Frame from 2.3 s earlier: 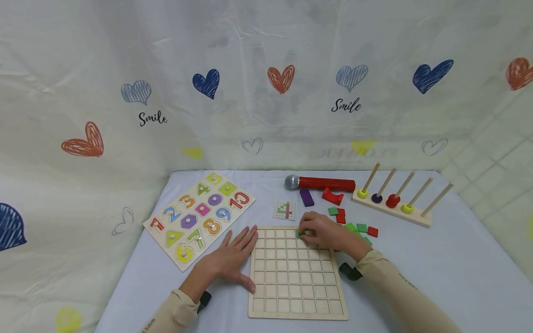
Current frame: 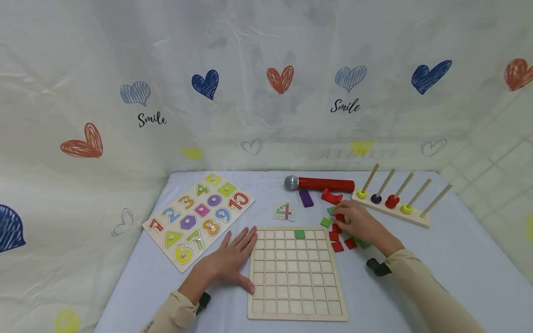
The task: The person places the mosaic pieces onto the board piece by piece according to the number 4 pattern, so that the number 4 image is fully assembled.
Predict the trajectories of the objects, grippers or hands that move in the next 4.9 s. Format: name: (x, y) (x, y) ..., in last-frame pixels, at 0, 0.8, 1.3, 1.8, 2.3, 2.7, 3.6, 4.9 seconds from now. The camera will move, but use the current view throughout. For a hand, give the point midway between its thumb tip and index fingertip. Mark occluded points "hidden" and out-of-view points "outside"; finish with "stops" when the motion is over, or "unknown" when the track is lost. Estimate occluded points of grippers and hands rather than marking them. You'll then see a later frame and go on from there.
green square mosaic tile: (331, 210) (333, 212) (330, 214) (316, 224) (296, 240) (291, 244) stops
right hand: (341, 222) (337, 218) (334, 219) (322, 228) (303, 244) (299, 249) (300, 249) (333, 229)

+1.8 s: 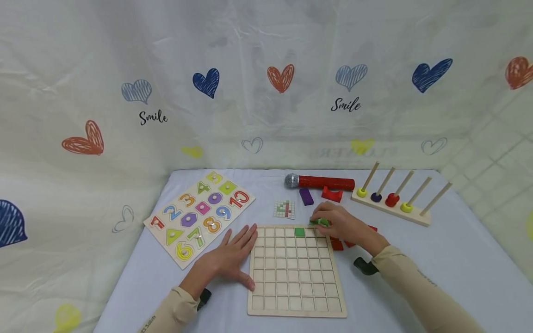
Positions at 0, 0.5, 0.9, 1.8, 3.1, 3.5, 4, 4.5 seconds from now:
green square mosaic tile: (316, 222) (296, 238) (290, 242) stops
right hand: (321, 227) (303, 242) (298, 247) (300, 247) (333, 227) stops

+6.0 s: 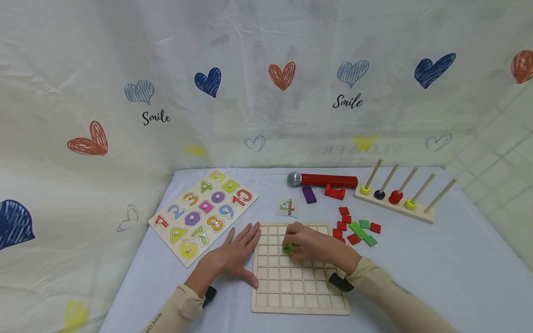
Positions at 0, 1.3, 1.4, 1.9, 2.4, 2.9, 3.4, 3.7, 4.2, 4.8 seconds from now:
light green square mosaic tile: (355, 227) (355, 227) (355, 227) (355, 227) (355, 227) (354, 225) (354, 225) (349, 223) (336, 229) (318, 240)
right hand: (295, 253) (298, 249) (302, 247) (321, 238) (347, 231) (357, 229) (357, 231) (352, 228) (340, 234) (321, 244)

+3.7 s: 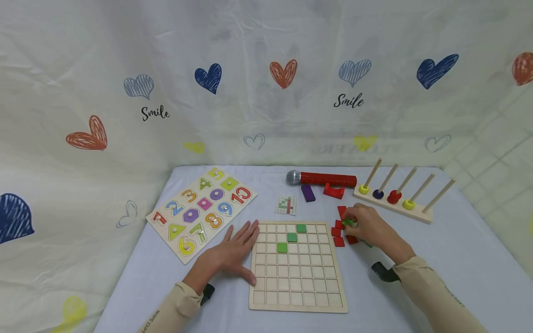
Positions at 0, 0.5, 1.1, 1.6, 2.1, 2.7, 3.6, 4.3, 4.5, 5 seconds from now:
light green square mosaic tile: (348, 223) (335, 228) (316, 239) (297, 248) (276, 255) (271, 258) stops
right hand: (351, 227) (339, 234) (320, 243) (300, 253) (280, 261) (279, 265) (297, 254) (330, 250) (341, 251) (370, 251)

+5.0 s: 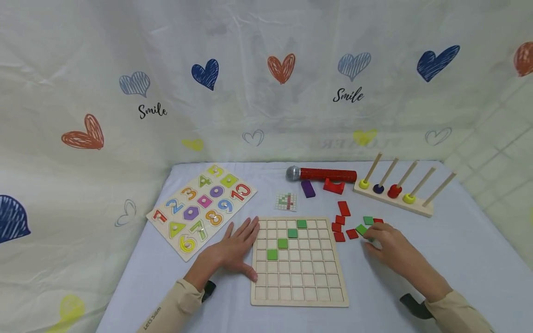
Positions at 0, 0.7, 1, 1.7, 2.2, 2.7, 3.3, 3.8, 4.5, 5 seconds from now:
green square mosaic tile: (371, 237) (372, 238) (369, 238) (354, 243) (336, 254) (316, 261) (283, 268) (271, 268) stops
right hand: (370, 246) (375, 244) (374, 244) (359, 251) (341, 260) (320, 268) (289, 272) (279, 275) (277, 273) (291, 263)

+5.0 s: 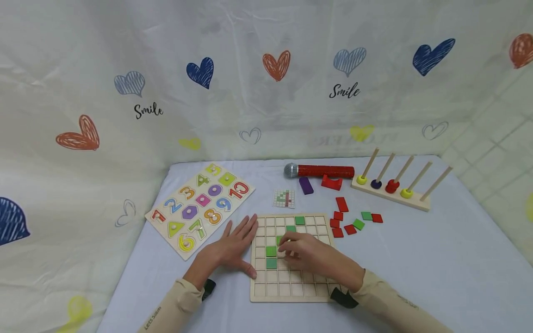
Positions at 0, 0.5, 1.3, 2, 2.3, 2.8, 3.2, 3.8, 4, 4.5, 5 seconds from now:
light green square mosaic tile: (359, 224) (359, 224) (359, 224) (360, 223) (357, 222) (345, 228) (330, 235) (303, 248) (294, 252) (284, 262) (281, 263)
right hand: (289, 260) (313, 250) (356, 223) (364, 226) (362, 227) (351, 234) (337, 242) (310, 254) (301, 257) (290, 268) (288, 271)

